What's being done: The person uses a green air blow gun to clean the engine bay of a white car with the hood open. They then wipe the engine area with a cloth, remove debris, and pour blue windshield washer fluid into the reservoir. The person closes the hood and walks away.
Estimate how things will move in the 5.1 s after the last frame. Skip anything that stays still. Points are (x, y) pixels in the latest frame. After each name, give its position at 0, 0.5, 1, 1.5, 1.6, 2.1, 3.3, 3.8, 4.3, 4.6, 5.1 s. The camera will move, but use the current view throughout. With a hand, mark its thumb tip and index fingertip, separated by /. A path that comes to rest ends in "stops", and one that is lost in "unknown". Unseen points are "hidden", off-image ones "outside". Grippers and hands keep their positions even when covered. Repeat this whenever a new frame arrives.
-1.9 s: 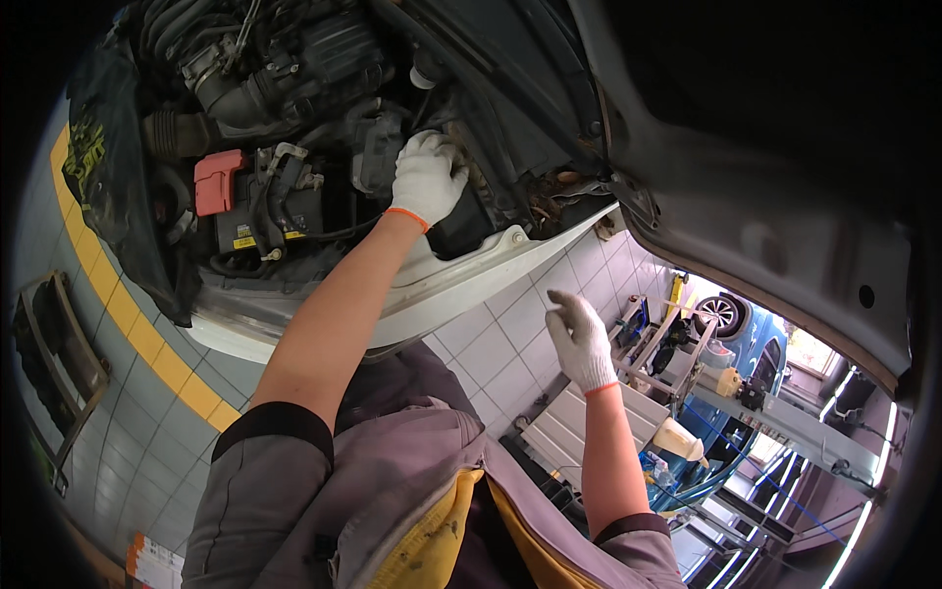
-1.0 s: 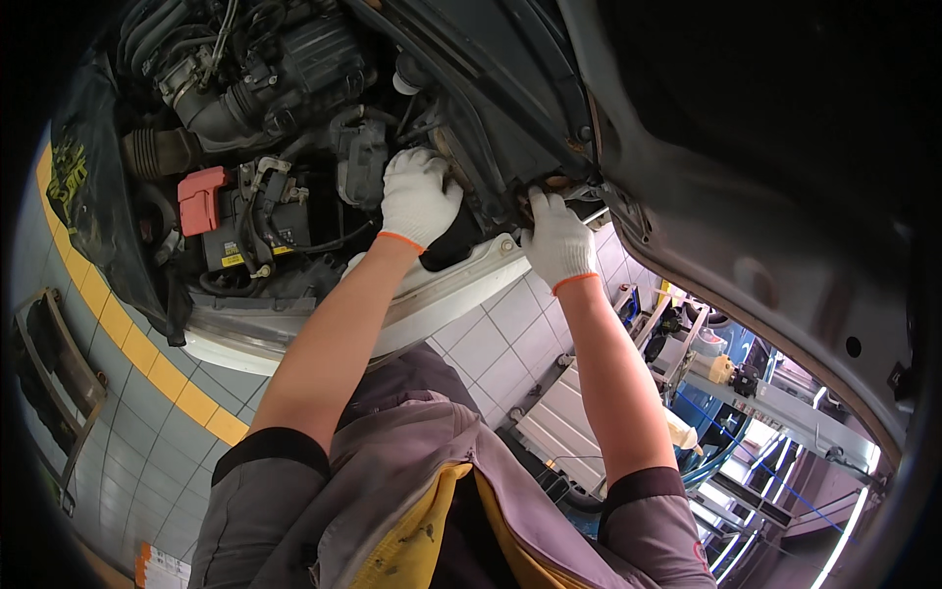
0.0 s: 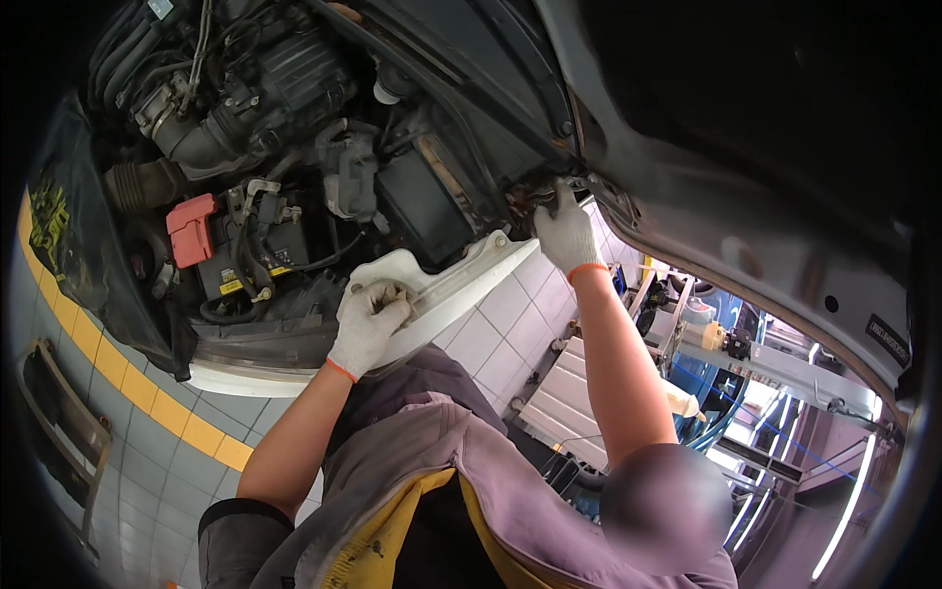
clump of dry brown leaves: (530, 196) (522, 196) (522, 191) (514, 192) (512, 191) hidden hidden hidden (547, 202) (602, 330) (556, 500)
left hand: (404, 304)/(403, 314) (400, 306)/(397, 316) (399, 306)/(398, 313) (401, 303)/(400, 312) (402, 303)/(401, 313) (402, 301)/(403, 310) (381, 312)/(386, 316) (366, 324)/(370, 329) (386, 327)/(391, 325) (478, 354)/(480, 354) (551, 462)/(546, 461)
right hand: (540, 208)/(555, 186) (532, 209)/(540, 179) (522, 207)/(536, 178) (511, 209)/(523, 181) (510, 207)/(524, 180) (511, 203)/(529, 181) (511, 203)/(517, 188) (513, 193)/(517, 185) (560, 210)/(561, 205) (612, 332)/(612, 327) (564, 500)/(563, 496)

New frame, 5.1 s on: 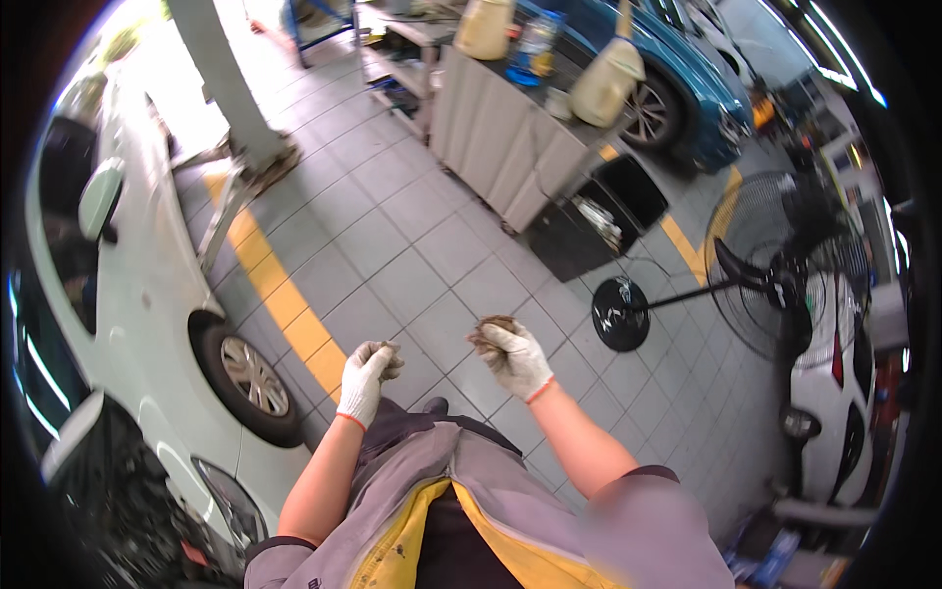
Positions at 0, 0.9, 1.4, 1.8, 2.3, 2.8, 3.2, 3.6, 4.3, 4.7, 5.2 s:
clump of dry brown leaves: (493, 331) (618, 227) hidden hidden hidden hidden hidden hidden hidden hidden hidden
left hand: (384, 348)/(391, 349) (615, 227)/(614, 219) (612, 220)/(601, 221) (485, 394)/(480, 404) (489, 479)/(490, 482) (477, 504)/(485, 499) (485, 536)/(493, 532) outside outside outside (99, 518)/(99, 519)
right hand: (486, 325)/(482, 321) (621, 226)/(616, 230) (631, 197)/(621, 198) (634, 205)/(629, 202) (428, 242)/(420, 238) (145, 406)/(141, 402) (130, 406)/(128, 404) (115, 479)/(109, 460) (107, 481)/(109, 464) (102, 479)/(110, 462) (106, 487)/(117, 483)

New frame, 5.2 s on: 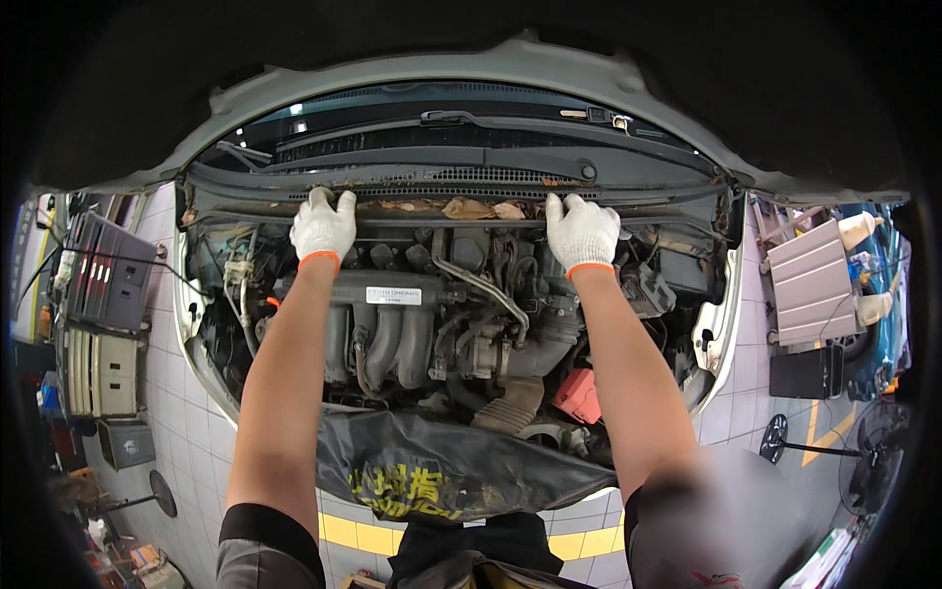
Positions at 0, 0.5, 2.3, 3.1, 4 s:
bunch of dry tan leaves: (474, 209) (474, 209) (421, 200) (405, 208) (385, 197)
left hand: (350, 192)/(324, 195) (417, 198)/(397, 202) (423, 223)/(396, 204) (412, 204)/(373, 210) (392, 199)/(364, 192)
right hand: (554, 194)/(573, 215) (528, 197)/(540, 219) (415, 185)/(417, 206) (502, 198)/(487, 194) (625, 414)/(610, 408)

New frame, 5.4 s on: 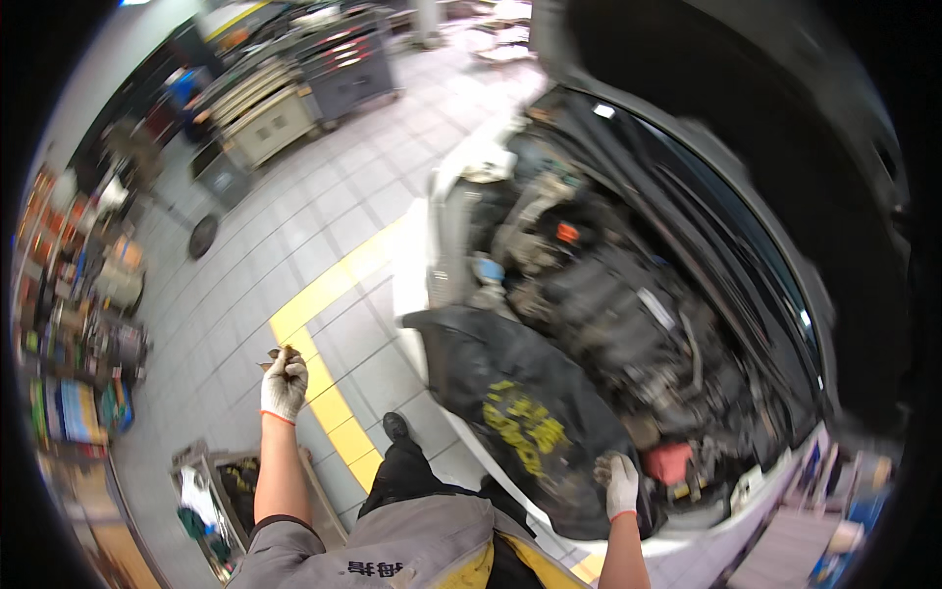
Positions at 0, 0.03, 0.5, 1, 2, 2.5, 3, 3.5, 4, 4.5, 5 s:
bunch of dry tan leaves: (280, 355) (268, 361) (218, 403) (187, 273) (187, 154) hidden hidden hidden hidden hidden hidden
left hand: (278, 348)/(282, 347) (267, 354)/(271, 353) (214, 401)/(212, 401) (224, 416)/(222, 413) (189, 152)/(187, 152) (209, 168)/(208, 178) (208, 159)/(210, 165) (281, 108)/(284, 108) (354, 116)/(358, 119) (412, 124)/(418, 129) (461, 184)/(471, 196)
right hand: (618, 457)/(608, 453) (607, 449)/(598, 446) (432, 346)/(433, 349) (325, 207)/(326, 215) (282, 128)/(283, 131) (237, 114)/(239, 119) (220, 153)/(223, 161) (221, 223)/(222, 231) (254, 206)/(257, 211) (325, 271)/(325, 280) (429, 299)/(438, 328)

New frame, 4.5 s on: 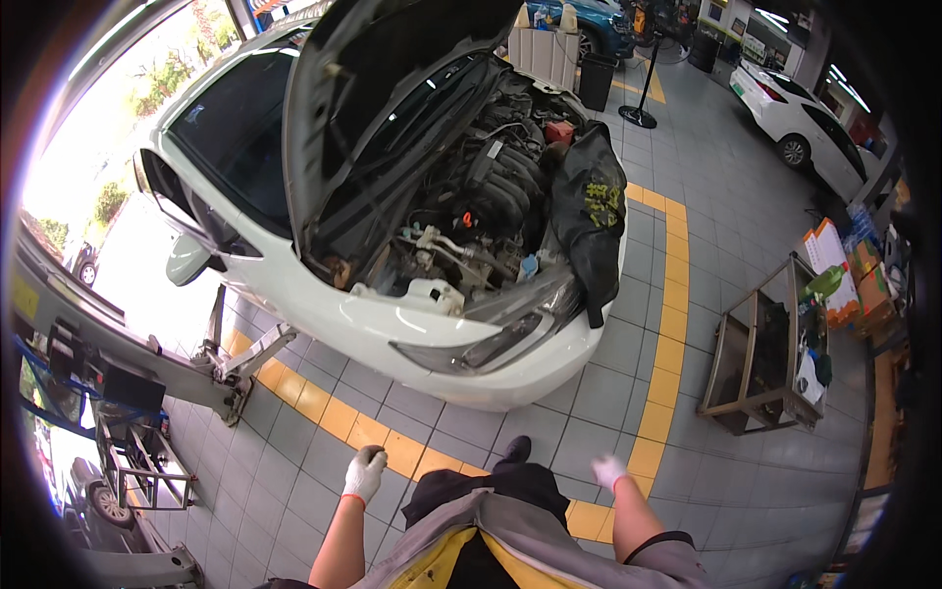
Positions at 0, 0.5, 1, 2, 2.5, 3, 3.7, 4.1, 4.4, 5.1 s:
left hand: (383, 453)/(381, 451) (493, 284)/(493, 280) (474, 157)/(473, 155) (417, 168)/(411, 165) (489, 117)/(472, 110) (457, 158)/(437, 155) (408, 210)/(387, 199) (455, 239)/(441, 228) (385, 376)/(378, 384) (377, 535)/(380, 539)
right hand: (593, 462)/(594, 464) (583, 291)/(593, 277) (572, 223)/(584, 214) (574, 224)/(585, 215) (575, 227)/(586, 215) (573, 223)/(585, 214) (570, 216)/(581, 208) (569, 220)/(580, 209) (537, 274)/(539, 257) (354, 286)/(344, 260)

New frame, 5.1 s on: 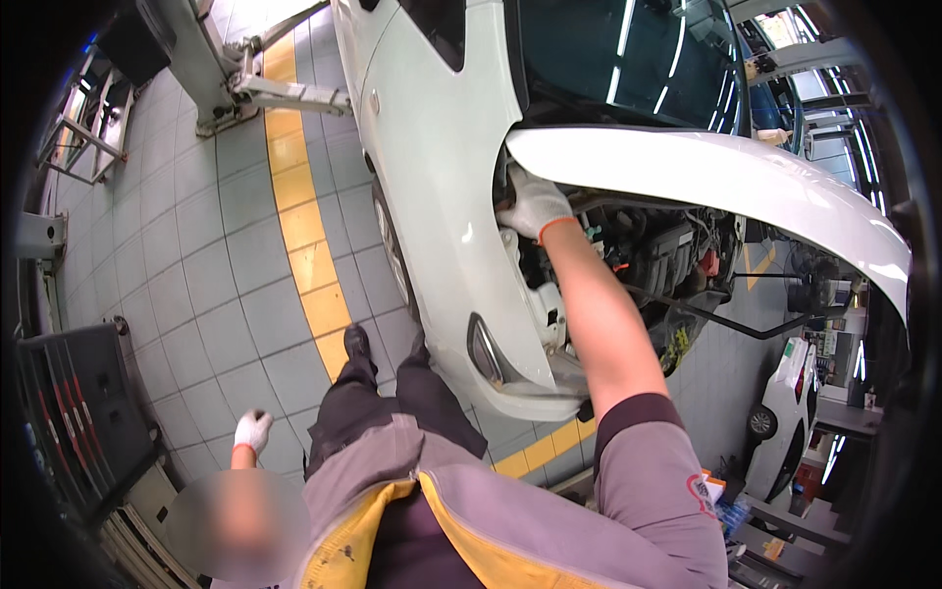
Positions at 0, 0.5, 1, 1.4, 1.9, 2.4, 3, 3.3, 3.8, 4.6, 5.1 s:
clump of dry brown leaves: (503, 202) hidden hidden hidden hidden hidden (550, 203) (558, 321) (520, 464) (388, 561) (305, 583)
left hand: (267, 417)/(263, 415) (304, 394)/(298, 390) (309, 413)/(304, 411) (316, 405)/(310, 403) (320, 399)/(316, 397) (307, 407)/(304, 406) (335, 314)/(332, 307) (518, 226)/(532, 206) (570, 198)/(607, 185) (549, 172)/(568, 173) (569, 170)/(568, 161)
right hand: (498, 214)/(513, 170) (511, 198)/(512, 174) (511, 196)/(510, 174) (511, 193)/(504, 173) (510, 186)/(505, 176) (510, 190)/(511, 185) (559, 199)/(560, 196) (566, 312)/(561, 311) (527, 469)/(527, 463) (394, 567)/(397, 566) outside

